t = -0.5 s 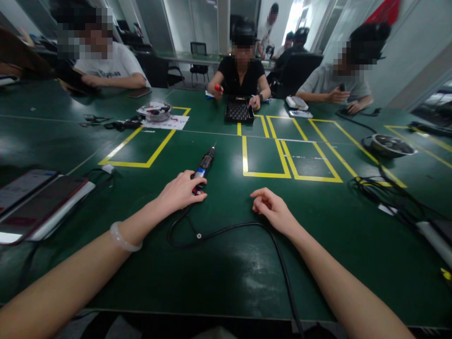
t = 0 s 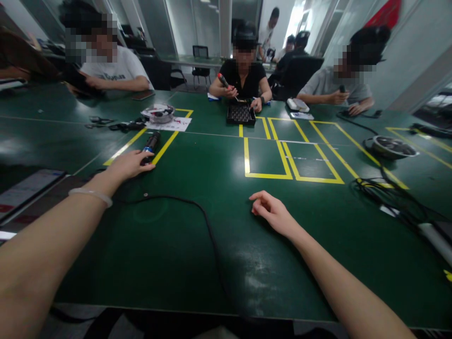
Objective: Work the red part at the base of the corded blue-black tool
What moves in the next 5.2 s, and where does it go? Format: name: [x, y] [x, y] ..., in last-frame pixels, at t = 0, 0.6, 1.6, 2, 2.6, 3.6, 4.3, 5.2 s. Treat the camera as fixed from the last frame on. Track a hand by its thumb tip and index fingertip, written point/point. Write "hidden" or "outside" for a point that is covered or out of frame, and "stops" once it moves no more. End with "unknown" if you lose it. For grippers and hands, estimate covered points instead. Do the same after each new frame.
corded blue-black electric screwdriver: [175, 162] [143, 150] [188, 169] [230, 183] [240, 188] stops
right hand: [255, 206]/[250, 201] [253, 208]/[248, 203] [255, 205]/[249, 198] [246, 215]/[238, 206] [242, 215]/[241, 214] [244, 209]/[247, 216] [244, 208]/[245, 214] [243, 219]/[243, 220]

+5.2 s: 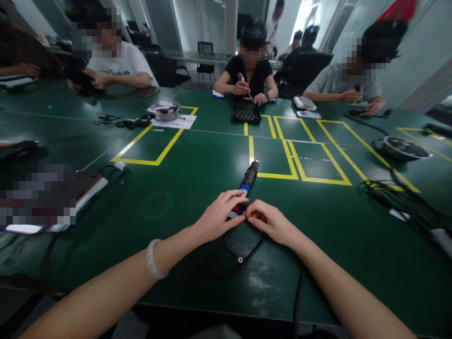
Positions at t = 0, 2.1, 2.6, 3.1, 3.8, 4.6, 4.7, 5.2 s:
corded blue-black electric screwdriver: [245, 187] [160, 147] [155, 146] [169, 155] [236, 184] [241, 187] stops
left hand: [244, 217]/[249, 202] [170, 161]/[164, 151] [167, 160]/[157, 149] [177, 167]/[174, 158] [243, 211]/[241, 193] [245, 220]/[245, 194] stops
right hand: [249, 219]/[248, 220] [259, 207]/[254, 201] [258, 207]/[252, 202] [257, 207]/[252, 202] [248, 215]/[239, 204] [250, 209]/[252, 213] [250, 209]/[253, 213] [248, 214]/[249, 211]

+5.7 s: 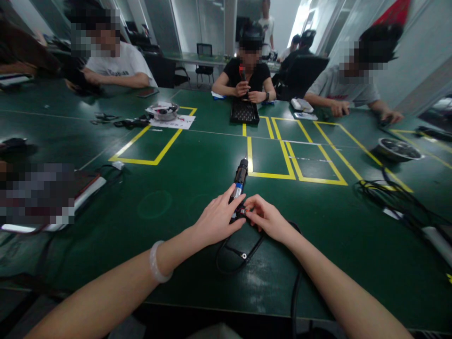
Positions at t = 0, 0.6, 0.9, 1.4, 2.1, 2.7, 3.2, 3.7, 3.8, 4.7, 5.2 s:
corded blue-black electric screwdriver: [239, 186] [238, 186] [239, 186] [231, 182] [184, 161] [152, 147] [167, 154] [217, 176] [226, 180] [241, 187] [241, 187]
left hand: [242, 220]/[244, 196] [242, 218]/[245, 196] [244, 214]/[246, 201] [232, 208]/[233, 197] unknown
right hand: [245, 214]/[245, 209] [246, 214]/[243, 212] [250, 214]/[243, 208] [256, 206]/[252, 202] [257, 206]/[251, 200] [254, 208]/[248, 204] [253, 208]/[247, 203] [251, 211]/[242, 205] [249, 212]/[242, 205] [247, 206]/[251, 213] [246, 211]/[249, 212]

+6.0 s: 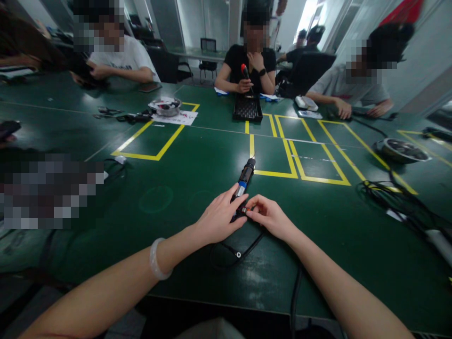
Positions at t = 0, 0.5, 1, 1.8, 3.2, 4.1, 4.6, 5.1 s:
corded blue-black electric screwdriver: [243, 185] [243, 184] [243, 184] [225, 175] [158, 142] [213, 170] [243, 184] [243, 184]
left hand: [243, 218]/[247, 196] [244, 218]/[247, 197] [245, 216]/[247, 197] [225, 199]/[227, 189] [168, 159]/[165, 148] [220, 191]/[219, 184] [245, 209]/[246, 195] [241, 212]/[243, 189]
right hand: [245, 213]/[248, 210] [244, 213]/[247, 212] [246, 210]/[245, 211] [258, 200]/[254, 198] [255, 203]/[250, 205] [252, 205]/[245, 205] [250, 210]/[243, 204] [243, 210]/[243, 210]

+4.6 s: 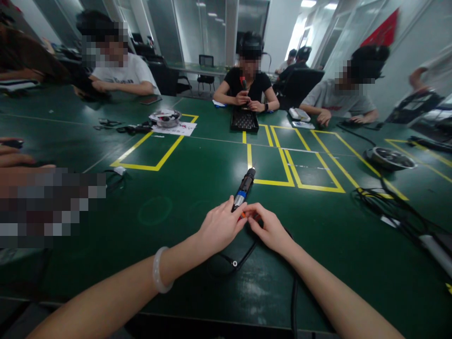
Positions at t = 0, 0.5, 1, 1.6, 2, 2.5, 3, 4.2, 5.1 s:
corded blue-black electric screwdriver: [242, 194] [242, 194] [242, 194] [242, 193] [241, 194] [241, 193] [242, 193] [170, 152] [176, 160]
left hand: [244, 219]/[245, 205] [240, 222]/[243, 198] [242, 224]/[243, 197] [242, 223]/[242, 198] [242, 225]/[242, 198] [244, 227]/[245, 204] [246, 224]/[247, 204] [174, 163]/[171, 155] [183, 173]/[179, 163]
right hand: [249, 220]/[243, 214] [243, 220]/[242, 220] [248, 212]/[251, 218] [246, 221]/[246, 219] [246, 225]/[246, 223] [246, 224]/[242, 223] [250, 223]/[241, 225] [256, 215]/[248, 211] [252, 217]/[244, 214]

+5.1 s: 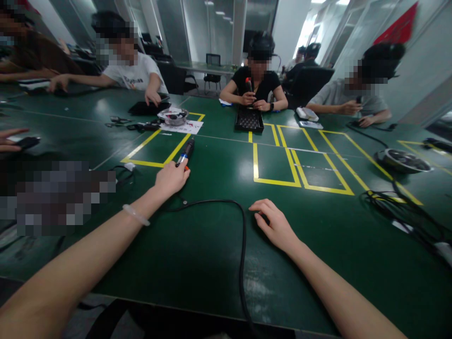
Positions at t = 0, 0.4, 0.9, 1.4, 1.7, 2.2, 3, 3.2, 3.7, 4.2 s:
corded blue-black electric screwdriver: [184, 157] [228, 184] [244, 192] [244, 193] [245, 193] [241, 192] [241, 192] [241, 192] [241, 191] [227, 183]
left hand: [190, 170]/[186, 160] [233, 205]/[231, 191] [246, 220]/[247, 202] [248, 226]/[252, 203] [247, 224]/[250, 204] [248, 222]/[247, 201] [250, 223]/[247, 202] [251, 223]/[248, 202] [249, 218]/[247, 200] [232, 206]/[232, 191]
right hand: [258, 215]/[249, 212] [256, 217]/[247, 211] [251, 223]/[245, 216] [252, 213]/[254, 217] [254, 211]/[256, 215] [253, 218]/[252, 216] [253, 220]/[248, 222] [254, 221]/[247, 221] [258, 218]/[250, 211] [264, 213]/[256, 208]

